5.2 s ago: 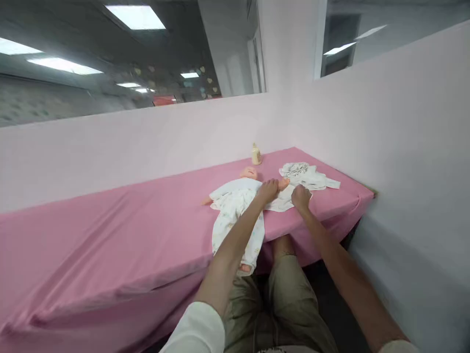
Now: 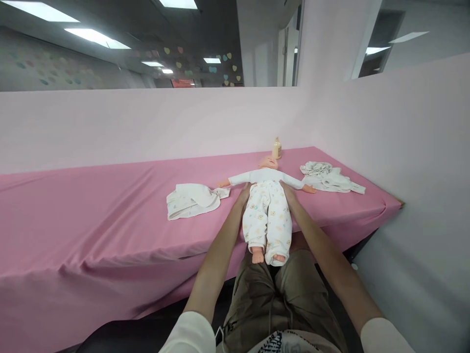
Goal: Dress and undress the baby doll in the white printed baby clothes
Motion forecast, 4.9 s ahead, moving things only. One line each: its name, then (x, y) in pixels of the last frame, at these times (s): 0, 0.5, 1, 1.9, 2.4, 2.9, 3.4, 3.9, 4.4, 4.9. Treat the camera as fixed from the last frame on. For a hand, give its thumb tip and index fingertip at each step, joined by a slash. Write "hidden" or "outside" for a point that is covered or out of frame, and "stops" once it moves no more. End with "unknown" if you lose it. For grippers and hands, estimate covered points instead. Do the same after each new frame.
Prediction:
white printed baby pants: (267, 218) (268, 217) (268, 218) (273, 226) (275, 226) (276, 226) (276, 229) (276, 231) stops
right hand: (279, 182)/(276, 185) (283, 189)/(281, 193) (277, 193)/(281, 185) (275, 194)/(283, 198) (275, 193)/(283, 198) (276, 194)/(284, 200) (276, 212)/(282, 205) (279, 212)/(283, 211) (283, 248)/(287, 205) (278, 239)/(282, 204)

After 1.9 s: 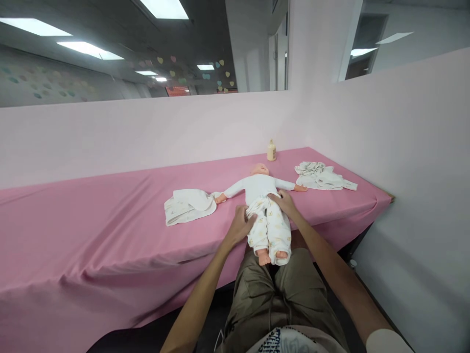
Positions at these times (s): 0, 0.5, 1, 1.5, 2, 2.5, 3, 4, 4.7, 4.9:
white printed baby pants: (269, 226) (271, 226) (272, 226) (272, 229) (272, 231) (271, 230) (272, 233) (271, 240) (270, 241) (271, 245)
left hand: (255, 213)/(250, 211) (268, 254)/(255, 208) (268, 246)/(253, 208) (268, 243)/(253, 207) (267, 243)/(252, 208) (269, 239)/(254, 204) (269, 233)/(257, 212) (267, 270)/(257, 231) (267, 260)/(254, 231) (267, 260)/(255, 235)
right hand: (270, 195)/(278, 199) (270, 194)/(278, 198) (271, 195)/(279, 200) (272, 212)/(277, 205) (274, 212)/(278, 211) (280, 246)/(282, 205) (275, 239)/(278, 204) (282, 269)/(278, 225) (280, 263)/(283, 225) (280, 264)/(281, 235)

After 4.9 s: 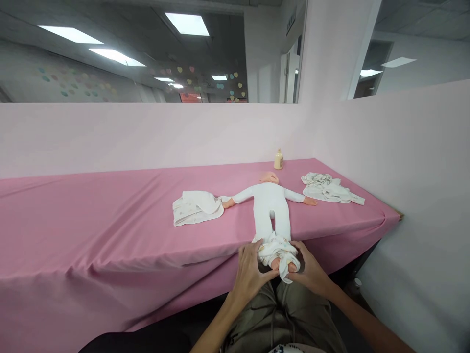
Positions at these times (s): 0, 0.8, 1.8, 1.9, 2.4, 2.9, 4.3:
white printed baby pants: (278, 254) (282, 276) (288, 286) (288, 285) (292, 303) (279, 241) (314, 207)
right hand: (287, 274)/(288, 244) (294, 278)/(290, 275) (306, 277)/(295, 263) (306, 276)/(295, 263) (313, 296)/(297, 281) (316, 222)/(302, 206) (305, 142)/(311, 134)

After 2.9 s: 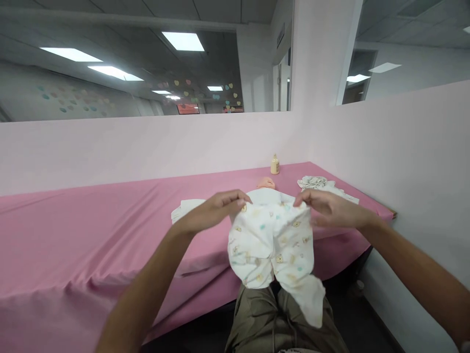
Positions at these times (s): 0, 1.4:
white printed baby pants: (273, 243) (304, 209)
left hand: (247, 204)/(250, 210) (306, 224)/(301, 203)
right hand: (307, 223)/(294, 209) (292, 150)/(298, 143)

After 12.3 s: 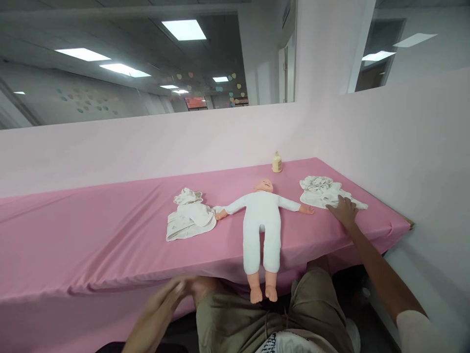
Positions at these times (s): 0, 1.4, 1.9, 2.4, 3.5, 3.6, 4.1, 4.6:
white printed baby shirt: (191, 221) (173, 222) (165, 228) stops
plain white baby shirt: (328, 199) hidden (312, 194) (280, 252) (297, 328) (294, 321) (261, 279) (240, 254)

